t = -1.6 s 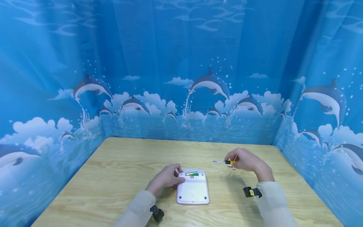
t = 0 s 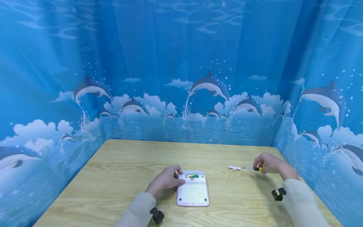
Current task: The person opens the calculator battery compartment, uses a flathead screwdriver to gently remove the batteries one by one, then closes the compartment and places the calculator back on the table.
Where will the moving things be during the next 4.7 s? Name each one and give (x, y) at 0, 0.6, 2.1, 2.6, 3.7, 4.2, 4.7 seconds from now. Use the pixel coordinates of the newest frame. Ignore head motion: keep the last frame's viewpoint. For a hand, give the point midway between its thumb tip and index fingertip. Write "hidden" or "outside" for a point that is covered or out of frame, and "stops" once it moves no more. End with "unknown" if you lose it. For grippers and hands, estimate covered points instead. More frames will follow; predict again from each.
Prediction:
yellow-handled flathead screwdriver: (258, 169) (263, 173) (268, 178) stops
right hand: (260, 171) (265, 174) (267, 178) (267, 178) (260, 173) (246, 168) (234, 168)

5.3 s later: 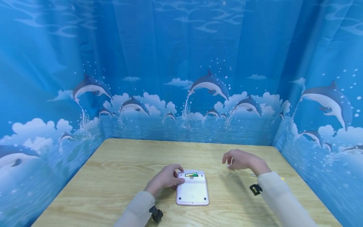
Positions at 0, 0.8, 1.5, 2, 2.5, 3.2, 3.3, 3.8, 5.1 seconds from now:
right hand: (225, 168) (208, 169) (195, 173) (191, 174) (190, 175) stops

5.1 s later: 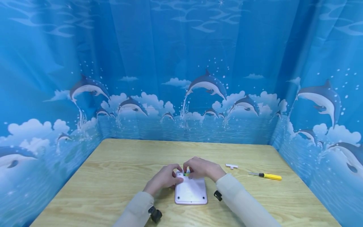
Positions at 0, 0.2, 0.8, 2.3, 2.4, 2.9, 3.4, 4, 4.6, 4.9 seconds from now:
green and gold battery: (188, 175) (188, 175) (187, 175) (191, 175) (192, 175) (196, 175) (200, 174) (204, 174) (208, 174) (210, 173)
right hand: (186, 176) (186, 176) (186, 176) (192, 177) (193, 176) (197, 176) (201, 176) (206, 175) (209, 175) (210, 175)

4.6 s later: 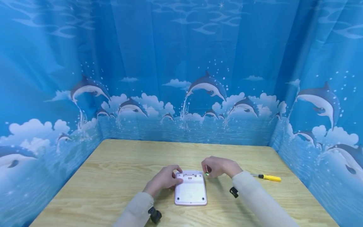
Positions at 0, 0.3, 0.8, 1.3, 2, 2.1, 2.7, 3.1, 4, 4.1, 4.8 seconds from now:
green and gold battery: (208, 175) (209, 174) (212, 175) (216, 176) (221, 176) (223, 177) (229, 179) (233, 180) (239, 182) (240, 182) (243, 183)
right hand: (208, 176) (210, 176) (212, 176) (217, 177) (222, 178) (224, 179) (229, 180) (232, 180) (238, 182) stops

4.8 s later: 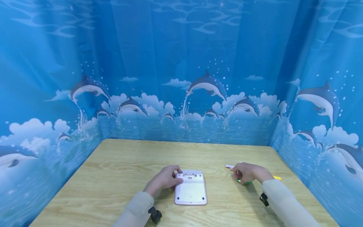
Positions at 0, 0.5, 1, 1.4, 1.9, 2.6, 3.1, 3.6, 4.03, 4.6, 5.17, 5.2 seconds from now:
right hand: (241, 182) (243, 182) (243, 182) (243, 183) (243, 182) (236, 178) (228, 168) (227, 166) (228, 168) (226, 168) (222, 167) (222, 167)

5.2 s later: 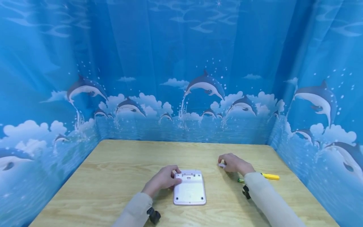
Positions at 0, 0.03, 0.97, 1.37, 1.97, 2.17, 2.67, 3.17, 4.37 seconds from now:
small white battery cover: (222, 165) (222, 165) (210, 165) (207, 166) (205, 168) (204, 168) (199, 169) (196, 170) (189, 173)
right hand: (221, 167) (220, 166) (209, 165) (206, 167) (203, 168) (202, 168) (199, 169) (196, 170) (189, 173)

